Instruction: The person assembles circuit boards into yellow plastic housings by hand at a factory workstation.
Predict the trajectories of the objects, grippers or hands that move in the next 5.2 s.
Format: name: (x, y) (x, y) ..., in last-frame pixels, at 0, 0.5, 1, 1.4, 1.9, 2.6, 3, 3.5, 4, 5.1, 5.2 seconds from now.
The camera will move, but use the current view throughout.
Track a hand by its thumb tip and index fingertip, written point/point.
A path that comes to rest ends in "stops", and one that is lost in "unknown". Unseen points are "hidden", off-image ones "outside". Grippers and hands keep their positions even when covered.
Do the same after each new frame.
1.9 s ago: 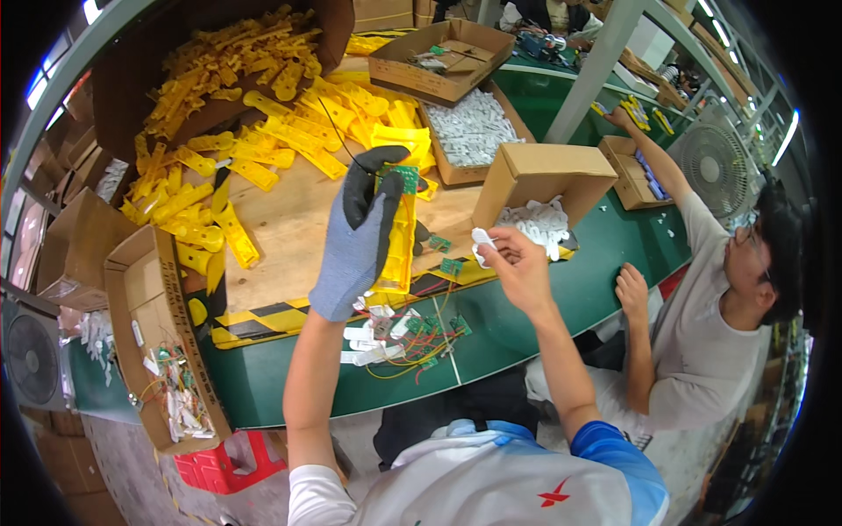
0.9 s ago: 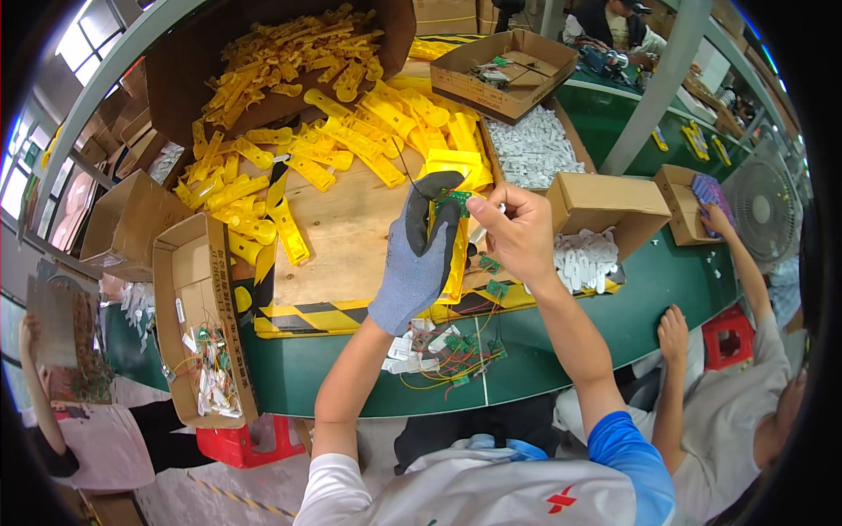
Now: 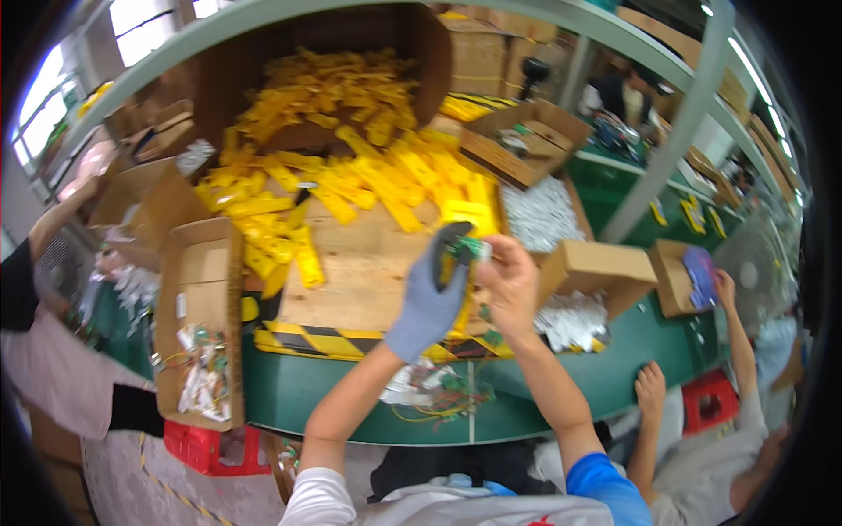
yellow plastic housing: (464, 263) (477, 270) (505, 272) (498, 266) (502, 266) (477, 253) (486, 252) (476, 254) (476, 259) (495, 272) (494, 267)
green circuit board with wires: (468, 249) (478, 250) (501, 259) (495, 254) (499, 253) (477, 241) (482, 242) (470, 243) (470, 243) (494, 257) (491, 254)
small white plastic piece: (485, 251) (478, 252) (485, 259) (483, 256) (486, 255) (480, 246) (483, 245) (459, 245) (468, 242) (503, 256) (498, 254)
left hand: (469, 258)/(465, 229) (481, 278)/(468, 232) (483, 279)/(479, 230) (481, 272)/(475, 217) (483, 273)/(482, 220) (483, 271)/(469, 213) (490, 270)/(469, 213) (466, 266)/(447, 211) (477, 267)/(452, 205) (490, 280)/(486, 237) (483, 269)/(482, 238)
right hand: (480, 264)/(490, 241) (529, 251)/(510, 240) (627, 381)/(626, 380) (590, 382)/(590, 383) (572, 379)/(574, 383) (495, 330)/(502, 335) (510, 330)/(515, 337) (602, 329)/(606, 340) (577, 305)/(580, 304) (500, 266)/(506, 238) (499, 265)/(504, 238)

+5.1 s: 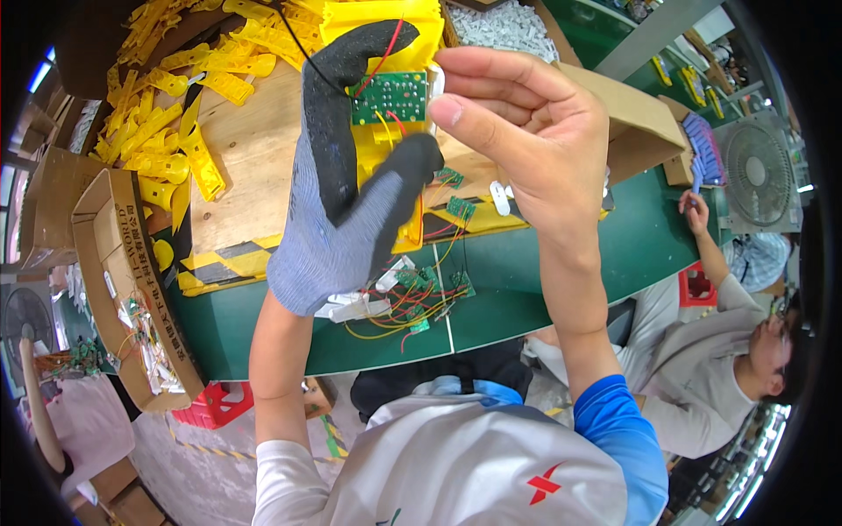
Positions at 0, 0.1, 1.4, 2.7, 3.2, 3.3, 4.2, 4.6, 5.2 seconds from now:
yellow plastic housing: (388, 142) (384, 117) hidden (636, 239) (703, 324) stops
green circuit board with wires: (391, 97) (383, 92) (343, 90) (639, 235) (641, 251) (641, 251) hidden hidden hidden
small white plastic piece: (435, 95) (425, 92) (400, 97) hidden hidden hidden hidden hidden hidden
yellow plastic housing: (203, 164) (203, 164) (203, 164) (203, 164) (187, 161) (200, 148) (375, 125) (288, 87) (187, 100)
green circuit board with wires: (463, 283) (463, 283) (463, 283) (463, 283) (463, 283) (458, 287) (611, 66) (391, 117) (382, 218)
left hand: (418, 145)/(395, 66) (398, 125)/(388, 70) (378, 112)/(363, 86) (286, 94)/(256, 66) (204, 155)/(173, 144) (205, 164)/(175, 147) (345, 99)/(410, 120) (350, 108)/(374, 73) (237, 116)/(195, 111)
right hand: (432, 115)/(437, 61) (427, 113)/(432, 61) (410, 128)/(402, 78) (623, 250)/(642, 231) (476, 298)/(484, 268) (463, 300)/(468, 272) (583, 78)/(611, 52) (435, 199)/(417, 104) (356, 176)/(371, 178)

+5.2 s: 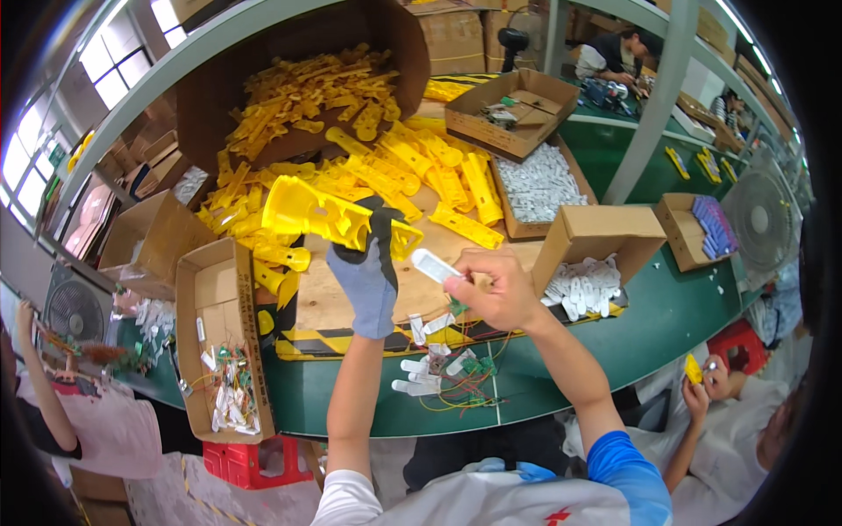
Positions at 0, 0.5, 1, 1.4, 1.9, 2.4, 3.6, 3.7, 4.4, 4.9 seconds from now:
yellow plastic housing: (339, 220) (374, 242) (421, 222) (388, 214) (314, 212) (467, 232) (470, 240) (473, 242) (477, 245) (471, 256)
green circuit board with wires: (458, 305) (471, 296) (474, 294) (484, 301) (469, 274) (476, 253) (479, 241) (474, 239) (473, 241) (460, 236)
left hand: (365, 237)/(333, 225) (408, 253)/(377, 219) (417, 230)/(437, 208) (391, 226)/(356, 195) (312, 218)/(287, 193) (442, 269)/(416, 200) (452, 261)/(438, 223) (454, 263)/(441, 224) (461, 259)/(451, 224) (438, 241)/(451, 236)
right hand: (444, 282)/(450, 285) (461, 266)/(470, 273) (456, 256)/(475, 243) (470, 274)/(487, 275) (470, 289)/(458, 264) (477, 235)/(460, 252) (489, 244)/(483, 234) (485, 244)/(480, 235) (485, 241)/(481, 234) (470, 240)/(473, 238)

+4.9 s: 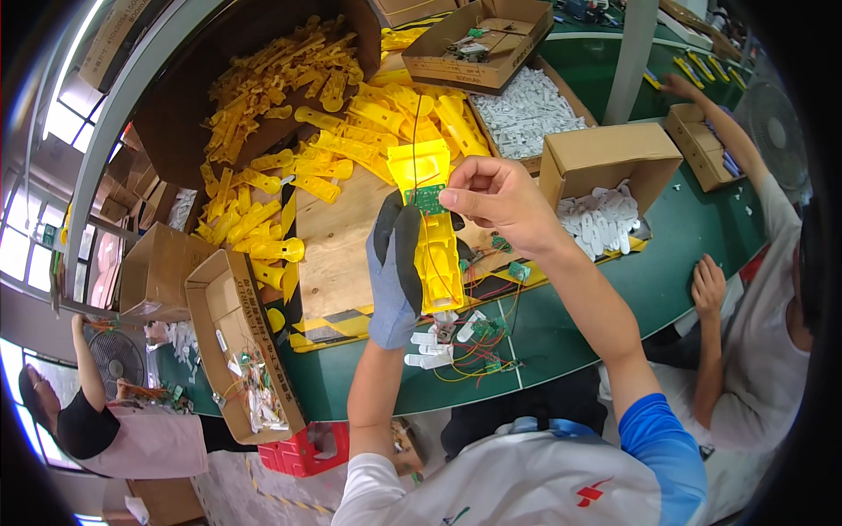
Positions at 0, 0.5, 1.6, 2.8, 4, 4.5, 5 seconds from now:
yellow plastic housing: (430, 226) (412, 233) (414, 224) (413, 219) (401, 223) (402, 228) (415, 243)
green circuit board with wires: (428, 199) (402, 207) (405, 198) (411, 203) (395, 200) (404, 214) (416, 221)
small white plastic piece: hidden hidden (437, 185) (432, 204) (413, 200) (419, 211) (435, 224)
left hand: (407, 208)/(427, 196) (413, 204)/(417, 192) (405, 209)/(387, 166) (411, 219)/(388, 171) (401, 212)/(389, 192) (402, 223)/(390, 202) (414, 231)/(406, 209)
right hand: (443, 200)/(449, 195) (494, 167)/(493, 179) (452, 197)/(442, 179) (430, 217)/(421, 178) (423, 231)/(407, 187) (429, 242)/(412, 199) (444, 259)/(426, 209)

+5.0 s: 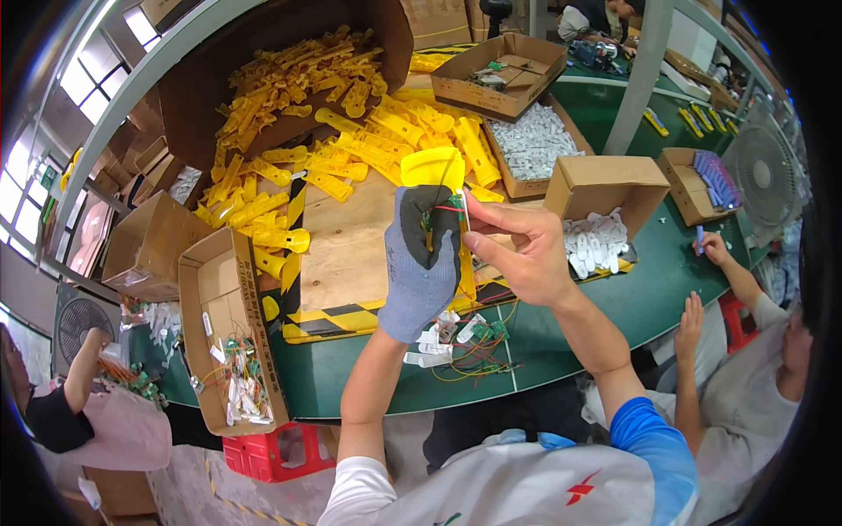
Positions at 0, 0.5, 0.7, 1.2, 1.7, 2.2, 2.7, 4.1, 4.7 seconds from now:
yellow plastic housing: (445, 226) (479, 248) (477, 258) (491, 259) (487, 256) (479, 244) (484, 270) (715, 316) (715, 316)
green circuit board with wires: (449, 206) (513, 248) (525, 260) (534, 259) (519, 246) (541, 246) (574, 275) (660, 226) hidden
small white plastic piece: (466, 210) (521, 246) (527, 253) (539, 254) (529, 245) (517, 237) (535, 262) hidden hidden
bunch of yellow plastic housings: (401, 129) (401, 129) (401, 129) (401, 129) (401, 129) (401, 129) (401, 129) (410, 145) (388, 188)
yellow plastic housing: (470, 192) (470, 192) (470, 192) (470, 192) (470, 192) (470, 192) (470, 192) (446, 231) (458, 243)
left hand: (445, 215)/(442, 195) (501, 256)/(500, 233) (506, 264)/(506, 243) (514, 264)/(515, 247) (506, 256)/(513, 238) (514, 246)/(465, 180) (517, 283)/(493, 204) (446, 157)/(434, 145) (444, 162)/(430, 152)
right hand: (469, 243)/(460, 196) (521, 274)/(525, 229) (532, 280)/(541, 245) (544, 277)/(547, 248) (534, 271)/(537, 238) (513, 299)/(532, 240) (528, 332)/(540, 259) (609, 310)/(599, 286) (533, 386)/(522, 371)

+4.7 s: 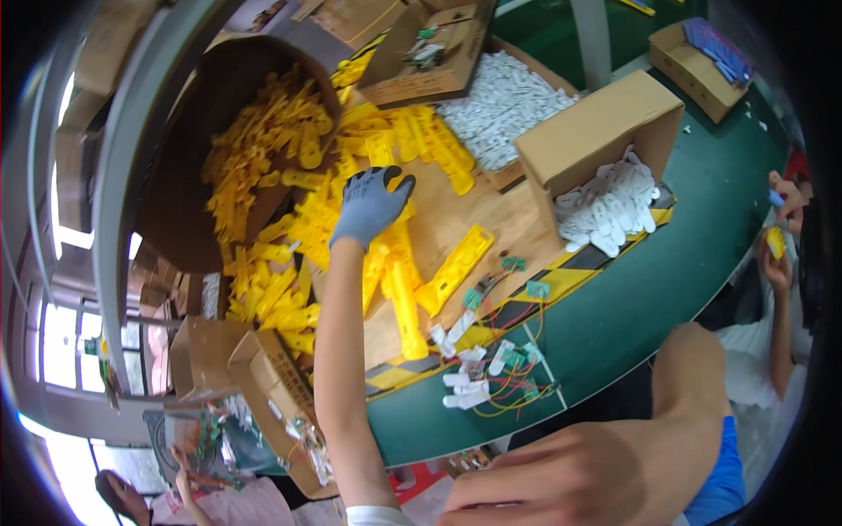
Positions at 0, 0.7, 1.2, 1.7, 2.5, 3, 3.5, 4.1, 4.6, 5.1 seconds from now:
bunch of yellow plastic housings: (375, 224) (368, 187) (368, 192) (368, 220) (387, 215) (374, 241) stops
yellow plastic housing: (455, 268) (443, 291) stops
yellow plastic housing: hidden hidden hidden hidden (439, 369) (439, 369) (379, 426) (422, 445) (544, 427) (590, 375)
green circuit board with wires: (537, 289) (537, 289) (537, 289) (537, 289) (537, 289) (537, 289) (537, 289) (537, 289) (553, 276) (682, 374)
left hand: (405, 183)/(389, 176) (344, 109)/(340, 105) (378, 129)/(371, 121) (381, 152)/(380, 149) (419, 180)/(422, 168) (387, 348)/(368, 327) (414, 419)/(379, 410) (430, 436)/(446, 408) (524, 433)/(545, 405) (569, 379)/(601, 340)
right hand: outside (513, 253)/(467, 206) (499, 265)/(472, 209) (609, 303)/(605, 291) (659, 390)/(645, 374) (583, 518)/(556, 505) outside (562, 341)/(554, 322) (565, 287)/(567, 268) (682, 382)/(695, 354)

